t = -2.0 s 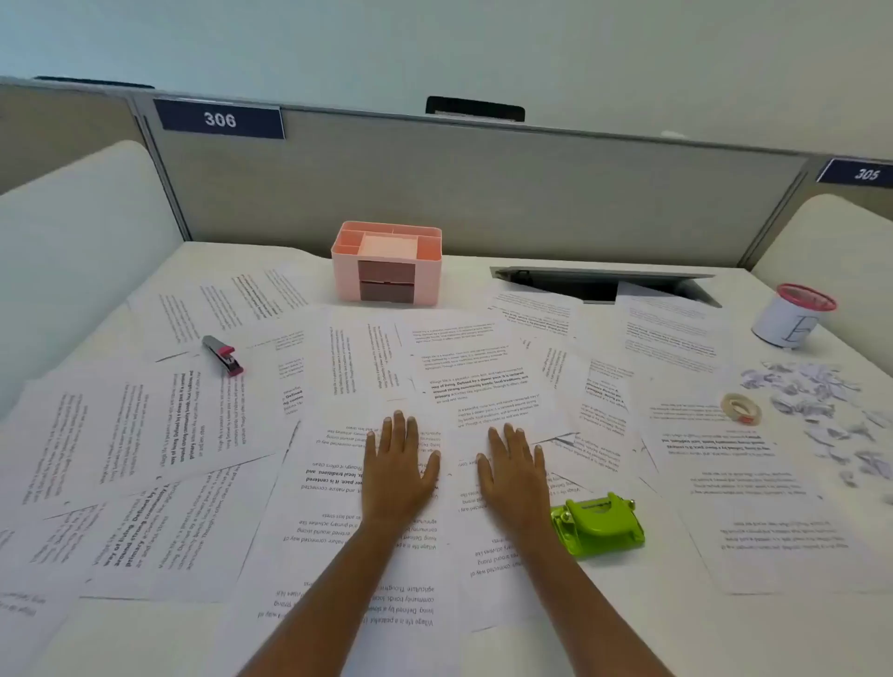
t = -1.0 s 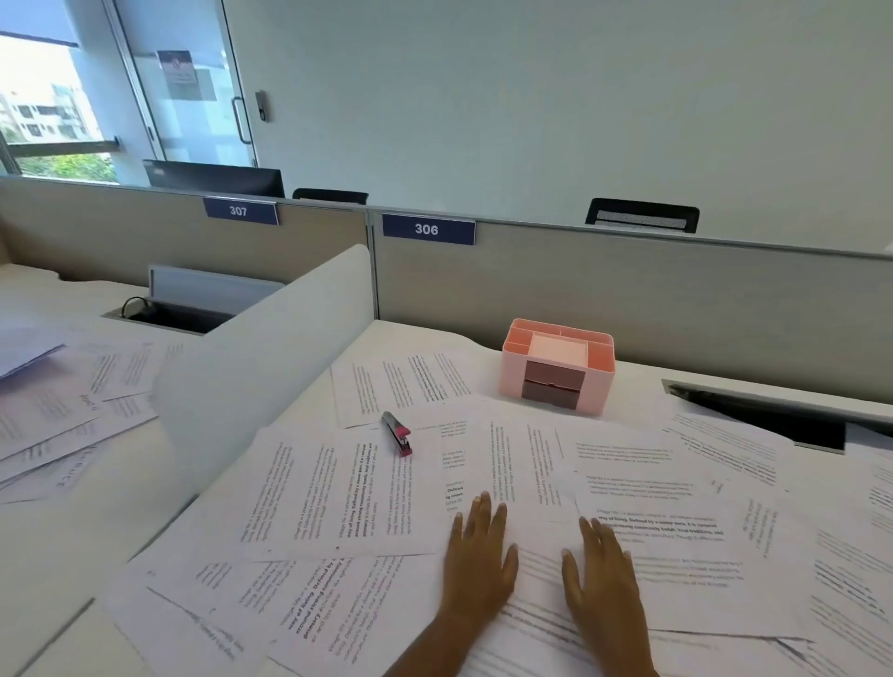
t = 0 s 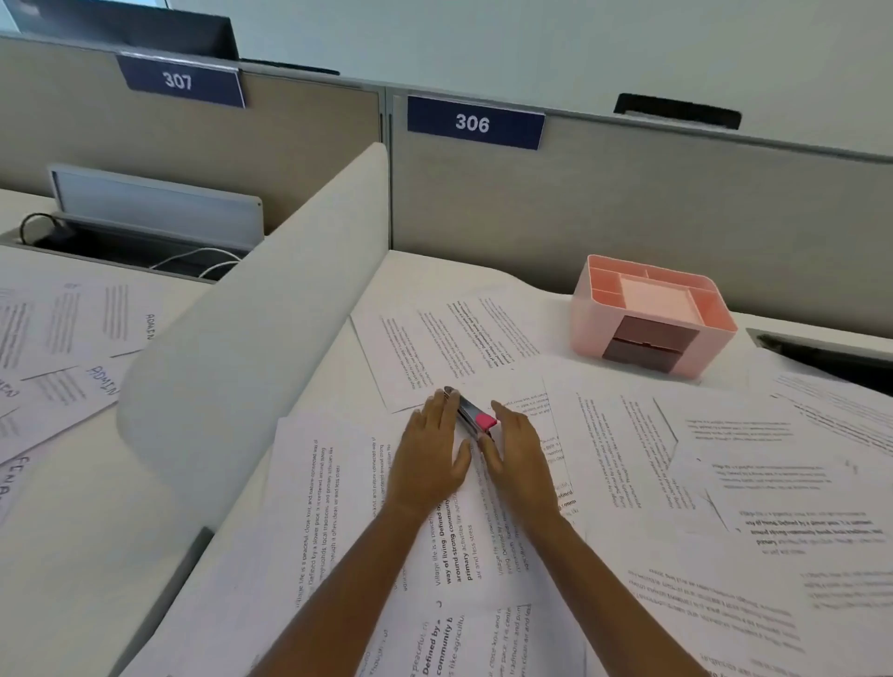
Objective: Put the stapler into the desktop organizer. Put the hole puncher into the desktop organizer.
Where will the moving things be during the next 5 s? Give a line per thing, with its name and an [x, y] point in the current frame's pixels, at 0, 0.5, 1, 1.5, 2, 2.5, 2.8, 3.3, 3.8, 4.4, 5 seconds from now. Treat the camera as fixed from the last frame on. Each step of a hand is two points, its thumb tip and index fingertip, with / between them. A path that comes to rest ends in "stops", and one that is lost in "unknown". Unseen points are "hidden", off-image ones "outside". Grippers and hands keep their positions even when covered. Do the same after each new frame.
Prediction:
small pink and grey stapler: [472, 413] [478, 418] [525, 413] [620, 318] [624, 282] [612, 301] stops
left hand: [469, 434]/[452, 385] [474, 434]/[460, 385] [510, 449]/[515, 410] [601, 336]/[604, 310] [605, 344]/[606, 290] [592, 348]/[604, 293] [594, 356]/[603, 299] [627, 458]/[613, 405] [714, 545]/[680, 477] outside outside
right hand: [480, 428]/[492, 397] [488, 421]/[482, 414] [543, 401]/[537, 389] [632, 330]/[626, 291] [616, 299]/[618, 276] [601, 310]/[606, 295] [616, 304]/[624, 271] [620, 495]/[644, 471] [686, 599]/[719, 573] outside outside

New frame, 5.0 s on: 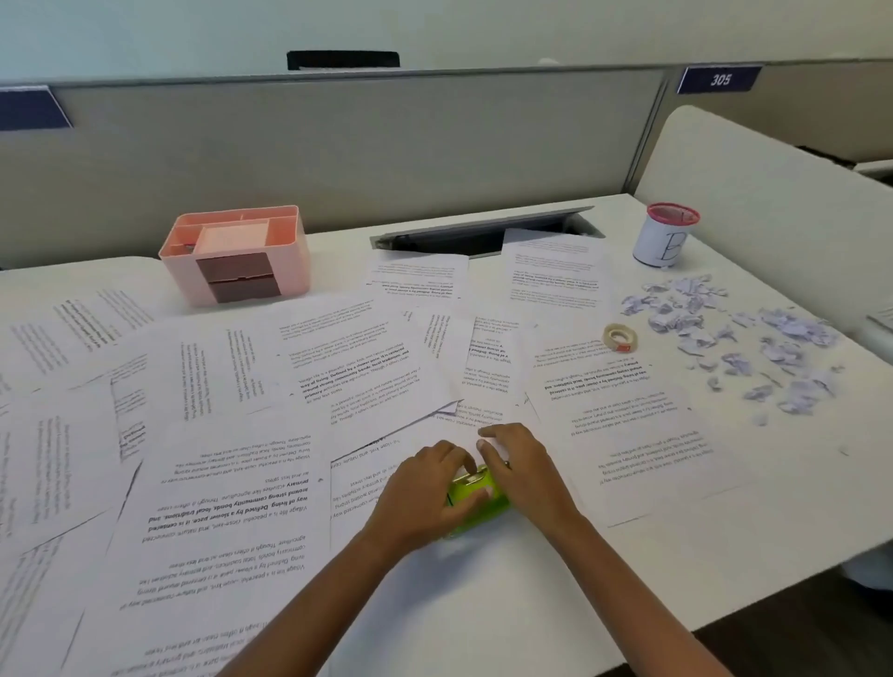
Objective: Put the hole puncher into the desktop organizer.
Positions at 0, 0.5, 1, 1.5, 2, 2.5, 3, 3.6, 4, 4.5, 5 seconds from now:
green hole puncher: [476, 498] [491, 481] [449, 411] [418, 378] [335, 336] [261, 296] [217, 189] [204, 188] [208, 199] [218, 214] [222, 218]
left hand: [493, 488]/[476, 465] [488, 478]/[477, 462] [425, 391]/[441, 408] [399, 346]/[434, 372] [340, 326]/[374, 340] [259, 290]/[300, 308] [197, 293]/[179, 259] [185, 245]/[189, 241] stops
right hand: [481, 438]/[478, 425] [498, 454]/[491, 442] [482, 395]/[477, 374] [442, 350]/[434, 346] [354, 330]/[334, 286] [264, 288]/[249, 248] [220, 193]/[212, 161] [203, 190]/[199, 162] [202, 199]/[193, 174] [212, 220]/[209, 199] [213, 224]/[215, 201]

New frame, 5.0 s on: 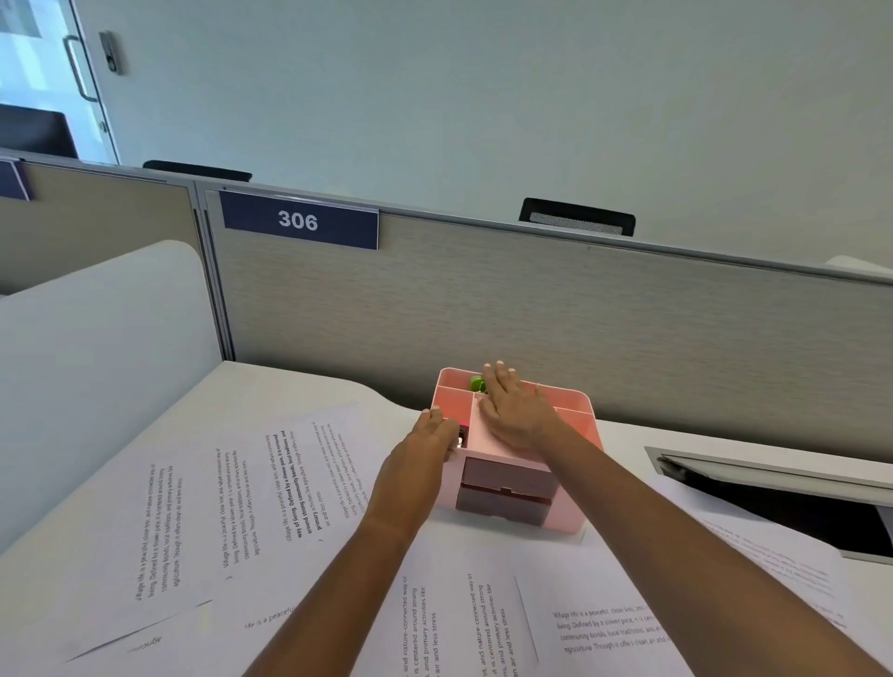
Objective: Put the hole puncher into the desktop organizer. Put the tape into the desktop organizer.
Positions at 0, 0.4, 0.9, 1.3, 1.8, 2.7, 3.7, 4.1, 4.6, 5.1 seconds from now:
roll of clear tape: outside outside outside outside outside outside outside [592, 502] [523, 430] [521, 428]
left hand: [452, 431]/[456, 431] [478, 488]/[467, 422] outside outside outside outside outside/[572, 608] [500, 618]/[446, 533] [456, 598]/[438, 535] [454, 598]/[438, 535]
right hand: [482, 394]/[487, 362] [563, 458]/[567, 420] outside outside outside outside outside [588, 524]/[593, 495] [526, 434]/[524, 423] [529, 441]/[524, 426]

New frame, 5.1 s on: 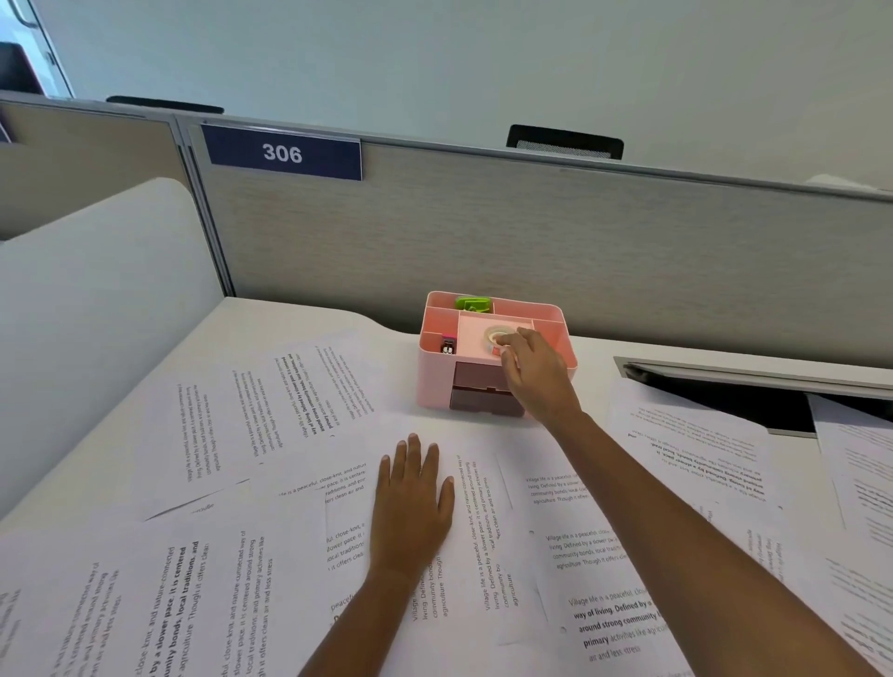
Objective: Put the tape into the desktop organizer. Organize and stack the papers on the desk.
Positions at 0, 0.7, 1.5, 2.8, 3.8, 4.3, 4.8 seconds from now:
printed paper sheet: outside outside outside outside [551, 671] [551, 672] [556, 661]
printed paper sheet: [607, 579] [607, 579] [607, 579] [607, 579] [607, 579] [674, 602] [680, 593]
left hand: [445, 471]/[430, 427] [465, 526]/[454, 499] outside/[498, 639] outside/[357, 652] outside/[444, 604] outside/[442, 584] outside/[439, 593]
right hand: [506, 348]/[502, 336] [546, 530]/[540, 489] outside/[582, 657] outside outside/[777, 656] [752, 659]/[795, 652] [718, 675]/outside

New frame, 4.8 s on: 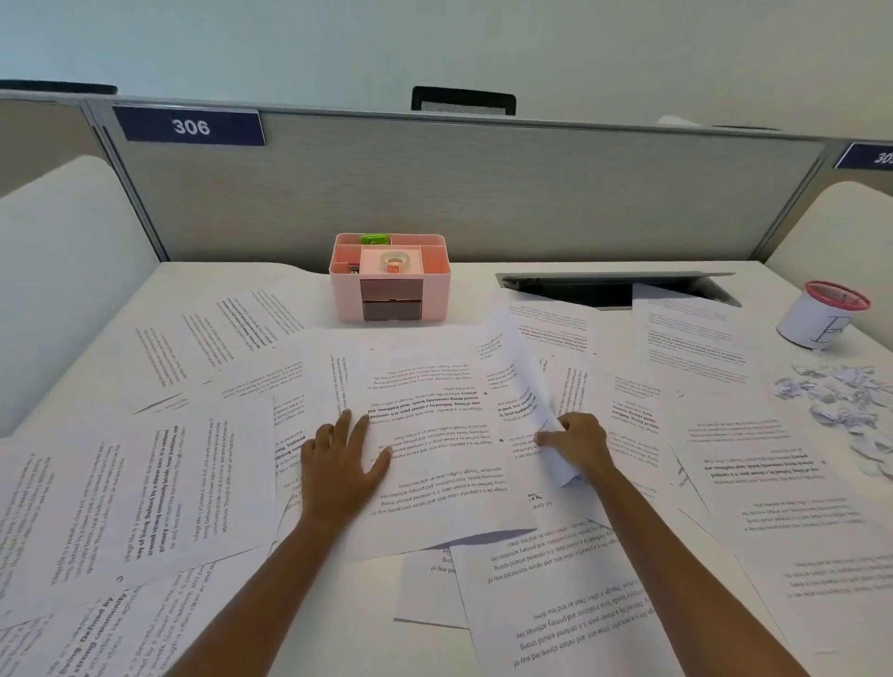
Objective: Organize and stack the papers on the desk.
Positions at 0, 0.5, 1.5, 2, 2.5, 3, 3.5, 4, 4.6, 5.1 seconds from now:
printed paper sheet: [433, 440] [436, 442] [446, 440] [446, 444] [450, 450] [451, 437] [470, 432] [502, 422] [603, 465] [640, 464]
printed paper sheet: [522, 405] [540, 410] [549, 406] [545, 406] [547, 406] [546, 407] [558, 395] [578, 411] [480, 410] [480, 410]
left hand: [387, 451]/[361, 426] [481, 453]/[525, 426] [481, 457]/[519, 441] [480, 458]/[516, 436] [482, 465]/[507, 430] [459, 420]/[506, 390] [455, 382]/[452, 358] [434, 406]/[413, 398] [528, 468]/[519, 447] [421, 471]/[419, 458]
right hand: [535, 436]/[553, 441] [588, 448]/[603, 429] [591, 455]/[599, 437] [593, 455]/[598, 437] [593, 455]/[600, 436] [595, 458]/[604, 443] [600, 454]/[608, 438] [607, 453]/[612, 432] [632, 477]/[631, 468] [651, 483]/[654, 472]

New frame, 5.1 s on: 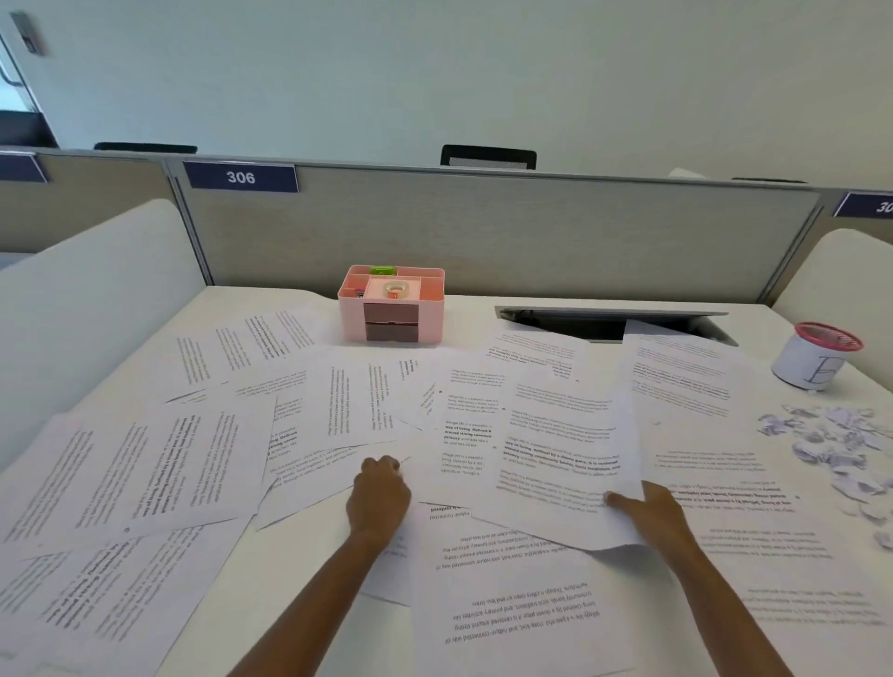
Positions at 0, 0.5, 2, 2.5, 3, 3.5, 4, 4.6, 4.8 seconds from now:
printed paper sheet: [561, 458] [523, 437] [534, 438] [559, 451] [559, 451] [559, 451] [559, 451] [559, 451] [422, 366]
printed paper sheet: [760, 544] [760, 544] [760, 544] [760, 544] [773, 540] [584, 492] [522, 473] [505, 464] [522, 463]
left hand: [390, 468]/[392, 459] [446, 518]/[399, 481] [493, 454]/[474, 421] [525, 480]/[512, 450] [523, 481]/[511, 454] [447, 418]/[462, 437] [483, 480]/[465, 442] [429, 432]/[407, 430] [437, 434]/[428, 426]
right hand: [606, 498]/[614, 491] [533, 484]/[585, 457] [554, 501]/[574, 464] [661, 523]/[692, 508] [698, 523]/[710, 481] [647, 495]/[626, 489] [586, 449]/[572, 429] [569, 467]/[585, 436] [598, 464]/[607, 424]

